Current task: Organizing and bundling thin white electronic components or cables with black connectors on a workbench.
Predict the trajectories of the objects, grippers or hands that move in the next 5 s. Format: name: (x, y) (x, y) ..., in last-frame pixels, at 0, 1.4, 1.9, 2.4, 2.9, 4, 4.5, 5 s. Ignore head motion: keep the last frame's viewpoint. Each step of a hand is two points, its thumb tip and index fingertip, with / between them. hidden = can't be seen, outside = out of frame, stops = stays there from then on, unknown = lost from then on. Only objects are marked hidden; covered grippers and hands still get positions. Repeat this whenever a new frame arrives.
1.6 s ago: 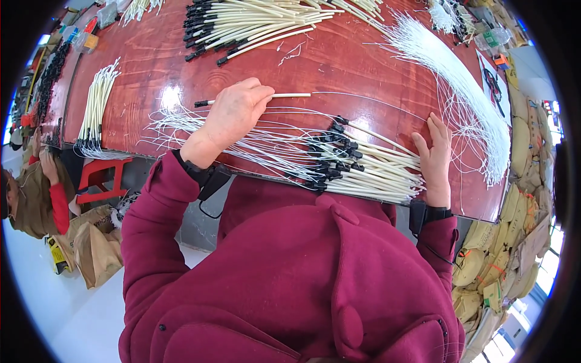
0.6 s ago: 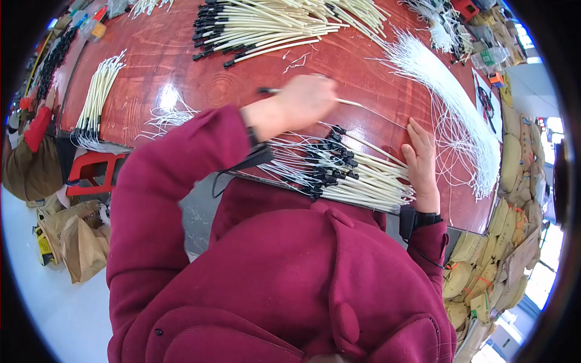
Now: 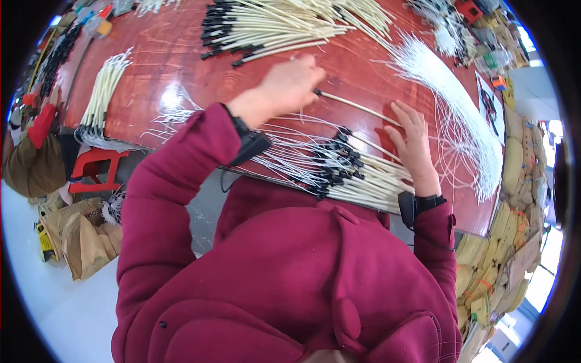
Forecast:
cream tube with black connector: (359, 106) (371, 138) (376, 152) stops
thin white wire: (352, 103) (308, 112) hidden hidden hidden hidden hidden hidden
thin white wire: hidden hidden hidden hidden (424, 104) (372, 116) (361, 115) (352, 117)
left hand: (318, 85)/(317, 79) (225, 82)/(228, 80) (330, 127)/(333, 119) (383, 128)/(380, 120) (412, 129)/(412, 127) (318, 97)/(305, 95) (317, 97)/(303, 93) (310, 52)/(302, 47)
right hand: (392, 128)/(396, 106) (387, 152)/(391, 146) (408, 141)/(414, 127) (416, 137)/(429, 127) (406, 164)/(416, 144) (411, 156)/(423, 132) (400, 156)/(406, 129) (402, 156)/(406, 131)

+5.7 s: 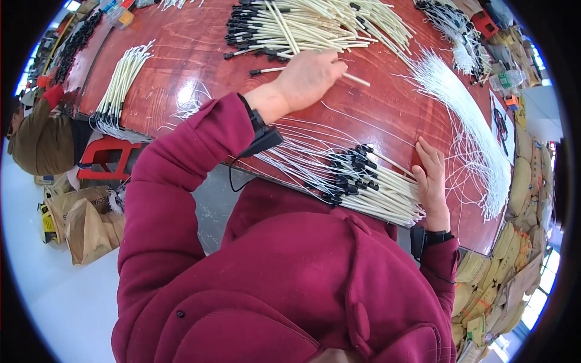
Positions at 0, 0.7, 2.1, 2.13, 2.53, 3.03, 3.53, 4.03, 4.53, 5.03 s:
cream tube with black connector: (325, 68) (258, 78) (289, 85) (297, 87) (362, 121) (361, 120) (397, 132) (403, 163) stops
thin white wire: (368, 124) (368, 123) (374, 121) (376, 122) (367, 120) (356, 118) (327, 91) (324, 125) hidden hidden
left hand: (330, 74)/(335, 68) (276, 86)/(280, 81) (304, 93)/(309, 90) (309, 95)/(314, 92) (390, 137)/(390, 131) (317, 110)/(314, 106) (214, 60)/(212, 57) (281, 75)/(281, 61) (405, 114)/(403, 111) (424, 116)/(426, 114)
right hand: (411, 166)/(419, 144) (410, 165)/(418, 142) (405, 169)/(418, 141) (404, 169)/(418, 141) (403, 154)/(415, 124) (394, 134)/(394, 123) (425, 157)/(428, 154) (433, 157)/(438, 146) (437, 132)/(448, 122) (436, 148)/(444, 132)

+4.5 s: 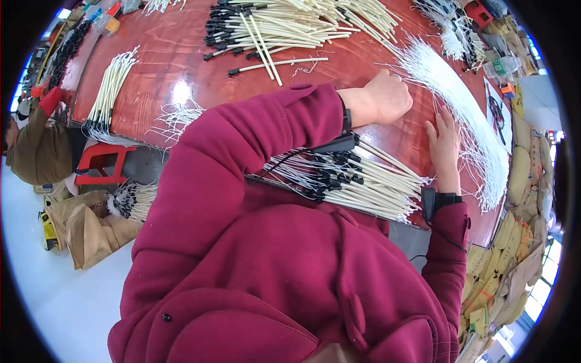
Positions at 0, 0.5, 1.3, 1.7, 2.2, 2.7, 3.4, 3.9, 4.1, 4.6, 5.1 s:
cream tube with black connector: (265, 49) (265, 49) (265, 49) (265, 49) (265, 49) (265, 49) (247, 80) (236, 103) (243, 106) (247, 105) (282, 93)
thin white wire: hidden hidden (438, 123) (412, 128) (385, 110) (359, 114) (360, 115) stops
left hand: (393, 105)/(391, 103) (414, 107)/(416, 104) (429, 108)/(428, 106) (397, 117)/(393, 115) (363, 96)/(356, 94) (286, 92)/(283, 86) (289, 62)/(300, 57) (276, 106)/(281, 101) (284, 107)/(288, 102) (289, 108)/(292, 103) (323, 103)/(321, 103)
right hand: (429, 123)/(440, 112) (427, 140)/(436, 122) (426, 147)/(437, 128) (420, 149)/(431, 126) (400, 148)/(413, 125) (408, 149)/(416, 127) (405, 149)/(415, 127) (401, 150)/(415, 127) (401, 149)/(416, 127) (400, 149)/(415, 128) (396, 148)/(409, 123)

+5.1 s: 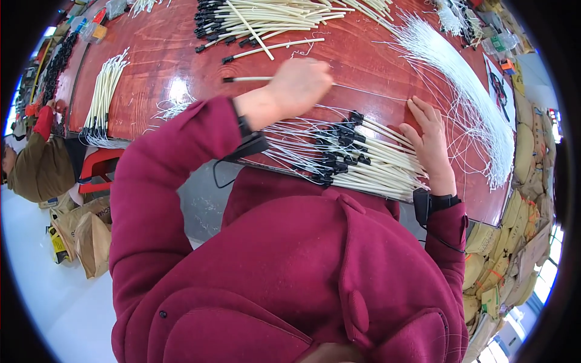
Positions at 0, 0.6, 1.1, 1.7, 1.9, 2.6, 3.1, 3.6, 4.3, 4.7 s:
cream tube with black connector: (279, 79) (346, 81) (346, 80) (384, 115) (387, 123) (388, 136) (388, 136) hidden hidden hidden
thin white wire: (363, 91) (398, 93) (294, 74) (294, 82) (295, 100) hidden hidden hidden hidden hidden
cream tube with black connector: (250, 28) (250, 28) (250, 28) (250, 28) (250, 28) (250, 28) (250, 28) (250, 28) (228, 48) (235, 97)
thin white wire: hidden hidden hidden hidden hidden (404, 90) (387, 93) (364, 94) (357, 94) (357, 94)
left hand: (321, 85)/(320, 86) (312, 58)/(299, 48) (301, 78)/(297, 71) (161, 69)/(160, 67) (159, 100)/(157, 94) (367, 126)/(368, 117) (369, 85)/(368, 75) (307, 76)/(301, 70) (276, 57)/(285, 52) (271, 94)/(278, 88)
right hand: (400, 125)/(411, 100) (402, 107)/(407, 82) (383, 94)/(387, 92) (420, 139)/(424, 135) (422, 155)/(426, 142) (406, 115)/(416, 98) (401, 118)/(405, 98) (417, 132)/(419, 108) (413, 132)/(415, 109) (411, 130)/(415, 109)

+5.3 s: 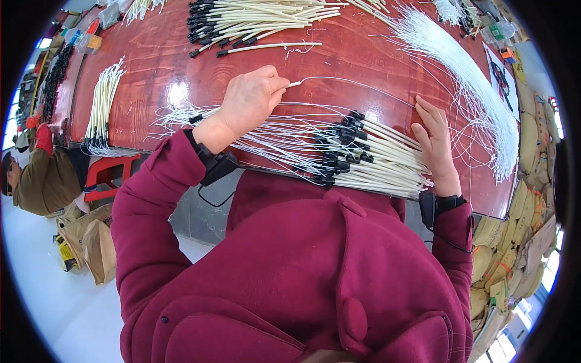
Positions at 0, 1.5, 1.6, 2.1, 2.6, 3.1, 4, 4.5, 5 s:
cream tube with black connector: (245, 101) (261, 69) (263, 70) (250, 61) (281, 67) (273, 73) (233, 76) (240, 73) (255, 72)
thin white wire: (360, 83) (366, 72) (367, 74) (365, 73) (369, 82) (364, 90) (360, 81) (356, 76) (366, 69)
left hand: (282, 90)/(287, 84) (298, 61)/(299, 57) (301, 59)/(304, 54) (287, 57)/(291, 52) (315, 62)/(316, 55) (308, 64)/(309, 58) (278, 73)/(281, 67) (283, 71)/(286, 66) (297, 63)/(306, 56)

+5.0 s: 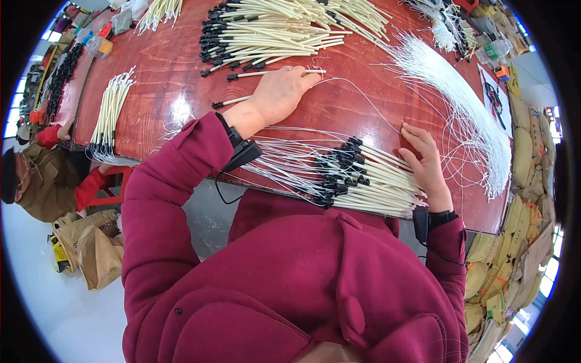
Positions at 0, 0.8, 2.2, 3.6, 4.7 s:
cream tube with black connector: (261, 95) (257, 100) (342, 108) (380, 182) (380, 182)
thin white wire: (365, 96) (357, 113) (307, 97) hidden hidden
thin white wire: hidden hidden hidden (409, 100) (349, 114)
left hand: (301, 89)/(310, 83) (299, 100)/(306, 94) (311, 100)/(306, 89) (392, 98)/(395, 89) (306, 78)/(300, 72)
right hand: (404, 151)/(404, 130) (406, 152)/(404, 130) (378, 123)/(379, 97) (412, 121)/(420, 106) (408, 139)/(409, 120)

